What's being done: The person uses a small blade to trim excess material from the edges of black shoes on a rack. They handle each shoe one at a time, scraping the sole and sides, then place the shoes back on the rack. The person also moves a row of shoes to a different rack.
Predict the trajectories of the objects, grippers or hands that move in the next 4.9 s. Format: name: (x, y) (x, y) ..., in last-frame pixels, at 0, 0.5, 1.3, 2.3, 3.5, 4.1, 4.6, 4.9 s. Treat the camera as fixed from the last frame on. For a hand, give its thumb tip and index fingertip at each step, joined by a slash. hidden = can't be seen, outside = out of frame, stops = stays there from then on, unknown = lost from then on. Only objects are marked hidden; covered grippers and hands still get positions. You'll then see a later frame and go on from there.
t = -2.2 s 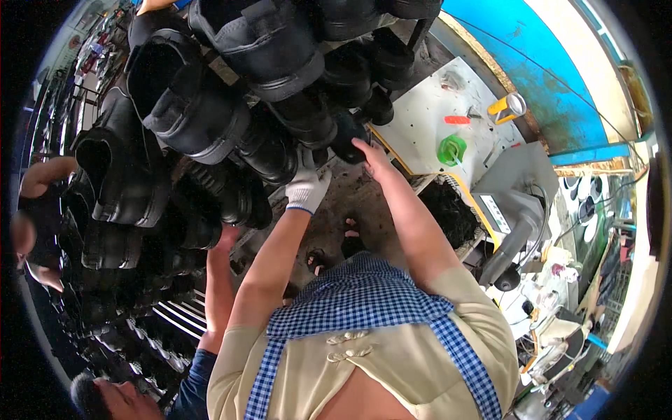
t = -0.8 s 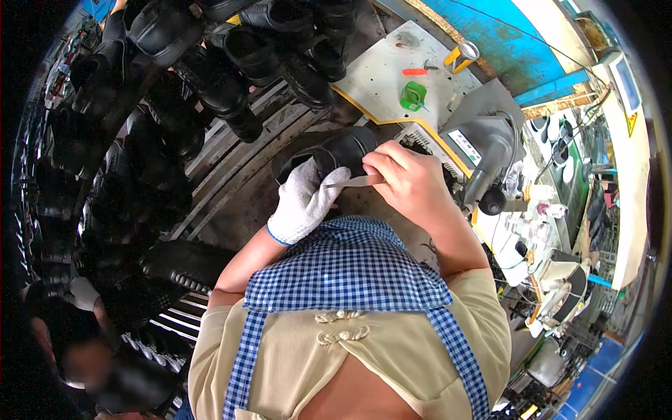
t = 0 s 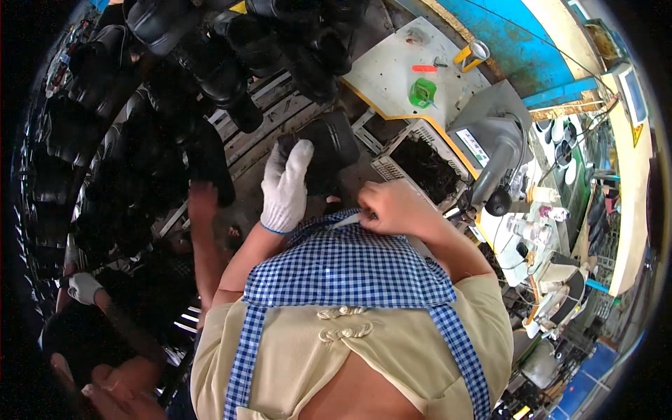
small trimming knife: (352, 219) hidden hidden hidden hidden hidden (337, 164) (370, 142)
black shoe: (320, 145) (342, 140) (347, 157) (285, 92) (266, 92) stops
black shoe: (245, 112) (245, 112) (245, 112) (253, 116) (292, 152) (284, 156) (287, 161) (308, 172)
left hand: (306, 143)/(305, 135) (390, 217)/(391, 205) (338, 162)/(303, 110) (263, 114)/(254, 106) (297, 164)/(301, 149) (301, 169)/(300, 156) (292, 159)/(298, 148) (305, 174)/(299, 153)
right hand: (367, 213)/(369, 201) (412, 168)/(384, 167) (414, 164)/(373, 156) (306, 90)/(289, 99) (337, 154)/(326, 135) (331, 142)/(333, 135) (326, 148)/(324, 138) (345, 161)/(347, 158)

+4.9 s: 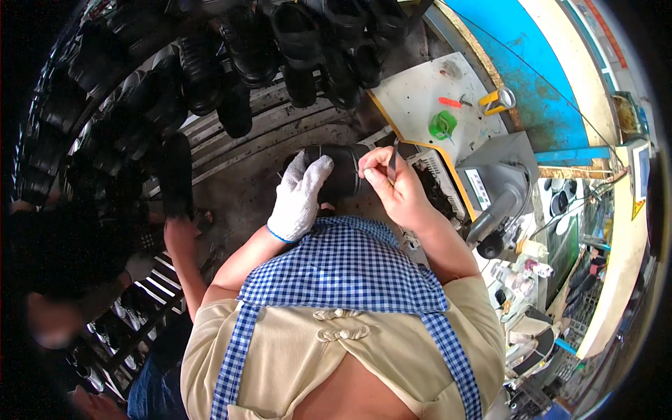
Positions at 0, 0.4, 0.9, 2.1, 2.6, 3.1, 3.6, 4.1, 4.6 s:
small trimming knife: (393, 160) (426, 161) hidden (322, 189) (317, 189) (305, 169) (298, 155) (292, 145) (294, 150)
black shoe: (327, 172) (342, 144) (349, 144) (266, 191) (264, 198) (262, 161) (273, 128) (268, 100) (268, 100)
black shoe: (234, 109) (234, 109) (234, 109) (234, 109) (234, 109) (234, 109) (226, 123) (242, 140) (266, 153)
left hand: (322, 173)/(321, 152) (331, 149)/(329, 134) (349, 197)/(353, 170) (300, 184)/(296, 134) (297, 190)/(300, 153) (245, 126)/(238, 108) (247, 124)/(225, 109) (233, 142)/(236, 136) (263, 165)/(280, 145)
right hand: (365, 171)/(367, 169) (399, 171)/(392, 167) (415, 179)/(370, 168) (335, 160)/(321, 154) (324, 169)/(324, 158) (324, 202)/(326, 172) (286, 139)/(294, 141) (281, 166)/(286, 136) (306, 155)/(301, 132)

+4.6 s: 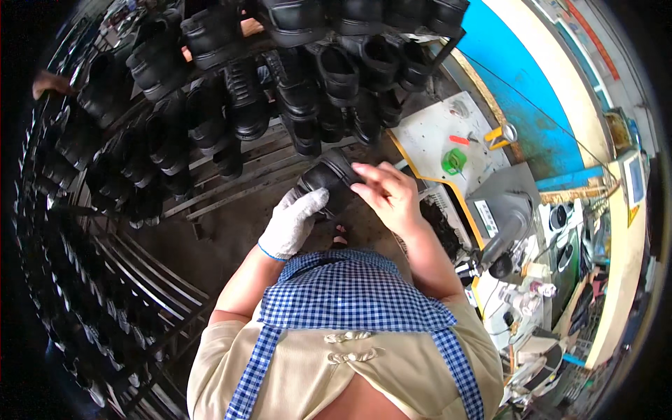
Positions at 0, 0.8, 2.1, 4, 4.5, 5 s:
small trimming knife: (336, 182) (360, 196) (417, 189) (395, 175) (412, 182) (411, 183)
black shoe: (327, 182) (326, 186) (372, 189) (339, 186) (331, 187) (361, 173)
left hand: (320, 193)/(332, 176) (329, 200)/(337, 181) (344, 171)/(377, 176) (344, 214)/(350, 182) (375, 208)/(377, 198) (364, 223)/(370, 184)
right hand: (356, 186)/(356, 166) (363, 190)/(359, 175) (387, 193)/(398, 164) (392, 188)/(392, 170) (391, 193)/(397, 173) (398, 222)/(370, 213)

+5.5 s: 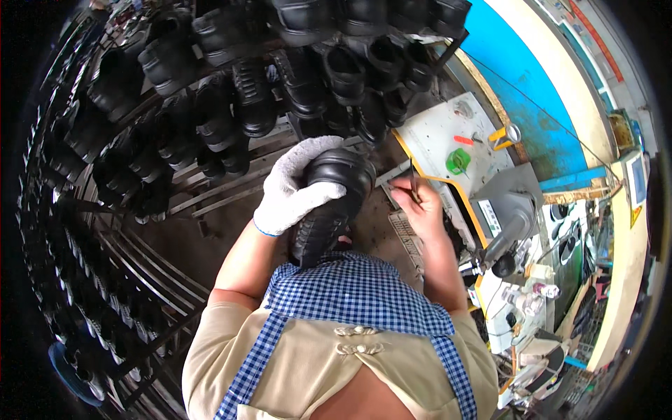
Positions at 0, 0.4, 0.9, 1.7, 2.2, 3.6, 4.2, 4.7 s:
small trimming knife: (413, 181) (368, 229) (375, 205) (318, 202) (297, 137) hidden (315, 217) (345, 216)
black shoe: (330, 203) (342, 222) (339, 226) (289, 187) (264, 150) stops
black shoe: (236, 159) (236, 159) (236, 159) (236, 159) (237, 162) (282, 227) (238, 208) (249, 162)
left hand: (342, 193)/(335, 142) (364, 221)/(367, 180) (363, 223)/(368, 189) (264, 153)/(259, 153) (246, 159)/(238, 147) (233, 229)/(215, 202) (220, 247)/(212, 237) (246, 169)/(237, 174)
right hand: (392, 194)/(393, 183) (394, 211)/(392, 206) (385, 208)/(391, 203) (318, 212)/(319, 191) (295, 139)/(297, 130) (332, 224)/(311, 238) (313, 220)/(305, 230) (340, 219)/(333, 226)

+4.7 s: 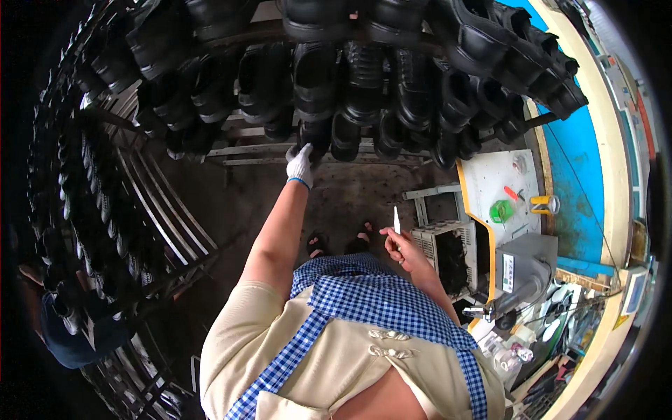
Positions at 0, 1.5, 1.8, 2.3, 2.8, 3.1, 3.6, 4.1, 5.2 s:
small trimming knife: (397, 228) hidden hidden hidden (364, 254) (360, 217) (379, 216) (359, 205) (281, 198)
black shoe: (278, 126) (326, 190) (328, 230) (314, 225) (301, 225) (270, 183) (284, 133) (273, 136) (273, 136)
black shoe: hidden hidden hidden (235, 127) (235, 127) (235, 127) (235, 127) (242, 138) (232, 221)
left hand: (311, 143)/(297, 144) (270, 272)/(261, 238) (268, 244)/(252, 197) (259, 201)/(247, 171) (241, 208)/(240, 199) (248, 218)/(249, 214) (273, 140)/(255, 141) (253, 162)/(249, 150) (276, 215)/(265, 194)
right hand: (391, 230)/(381, 233) (386, 231)/(351, 230) (363, 259)/(353, 245) (361, 246)/(335, 257) (363, 211)/(333, 233) (360, 213)/(345, 224) (376, 213)/(364, 221) (350, 220)/(345, 223) (308, 223)/(287, 205)

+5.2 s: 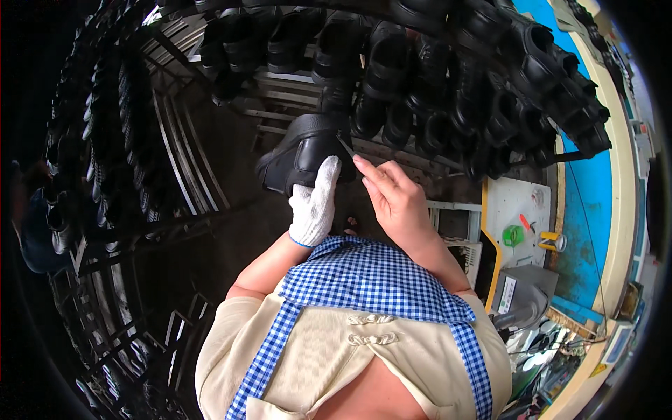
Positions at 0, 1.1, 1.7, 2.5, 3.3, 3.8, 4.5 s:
small trimming knife: (350, 150) (392, 161) (431, 124) hidden hidden (348, 175) (371, 184)
black shoe: (306, 153) (329, 170) (340, 182) (348, 151) (337, 178) (295, 129) (306, 103)
left hand: (334, 168)/(327, 147) (355, 184)/(353, 164) (361, 192)/(365, 176) (325, 196)/(310, 153) (309, 166)/(287, 149) (290, 165)/(281, 149) (279, 122)/(271, 118)
right hand: (366, 182)/(357, 157) (375, 161)/(378, 138) (394, 143)/(395, 144) (407, 190)/(378, 182) (379, 205)/(359, 209) (344, 185)/(339, 189) (362, 194)/(358, 197)

